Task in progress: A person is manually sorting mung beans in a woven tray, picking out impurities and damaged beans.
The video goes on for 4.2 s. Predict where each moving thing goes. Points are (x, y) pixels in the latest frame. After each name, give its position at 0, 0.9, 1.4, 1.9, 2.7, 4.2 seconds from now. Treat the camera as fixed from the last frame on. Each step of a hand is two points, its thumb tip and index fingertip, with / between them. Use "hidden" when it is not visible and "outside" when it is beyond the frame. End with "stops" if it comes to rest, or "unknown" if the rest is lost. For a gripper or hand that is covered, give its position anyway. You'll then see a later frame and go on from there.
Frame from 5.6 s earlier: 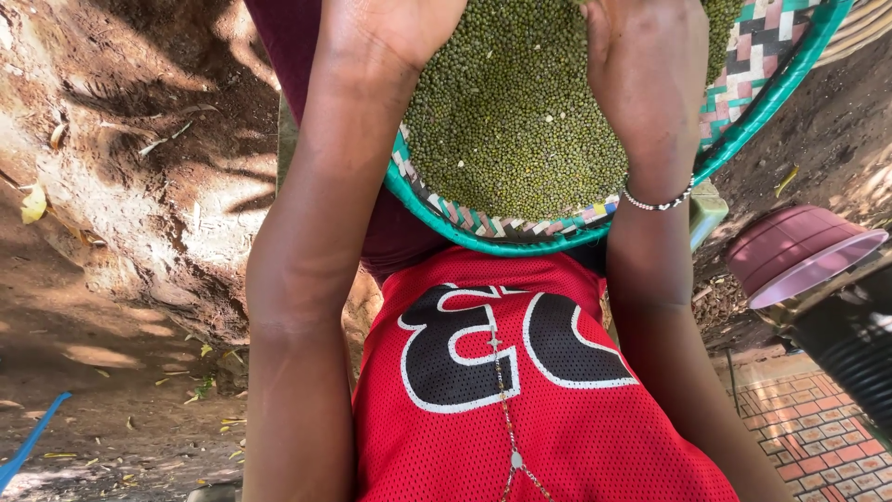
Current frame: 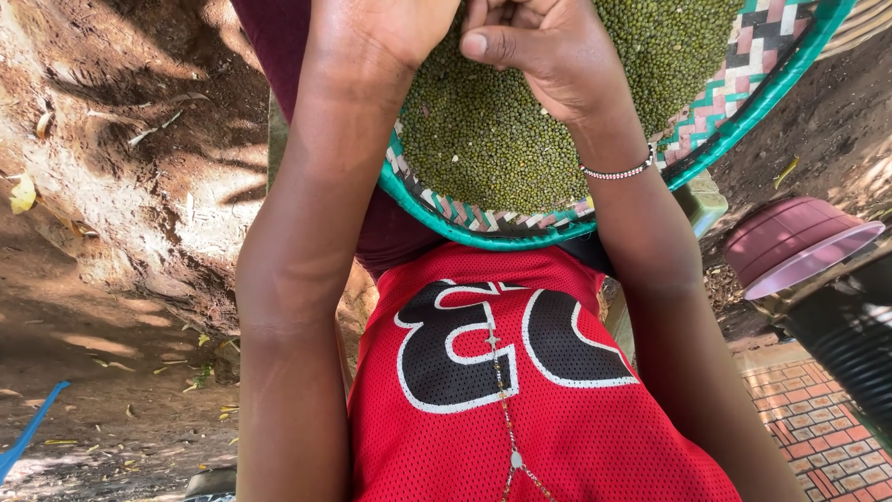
right hand: (459, 47)/(474, 29) (434, 40)/(436, 40) (450, 39)/(440, 38) (462, 43)/(454, 50) (453, 56)/(431, 48) (439, 31)/(444, 33)

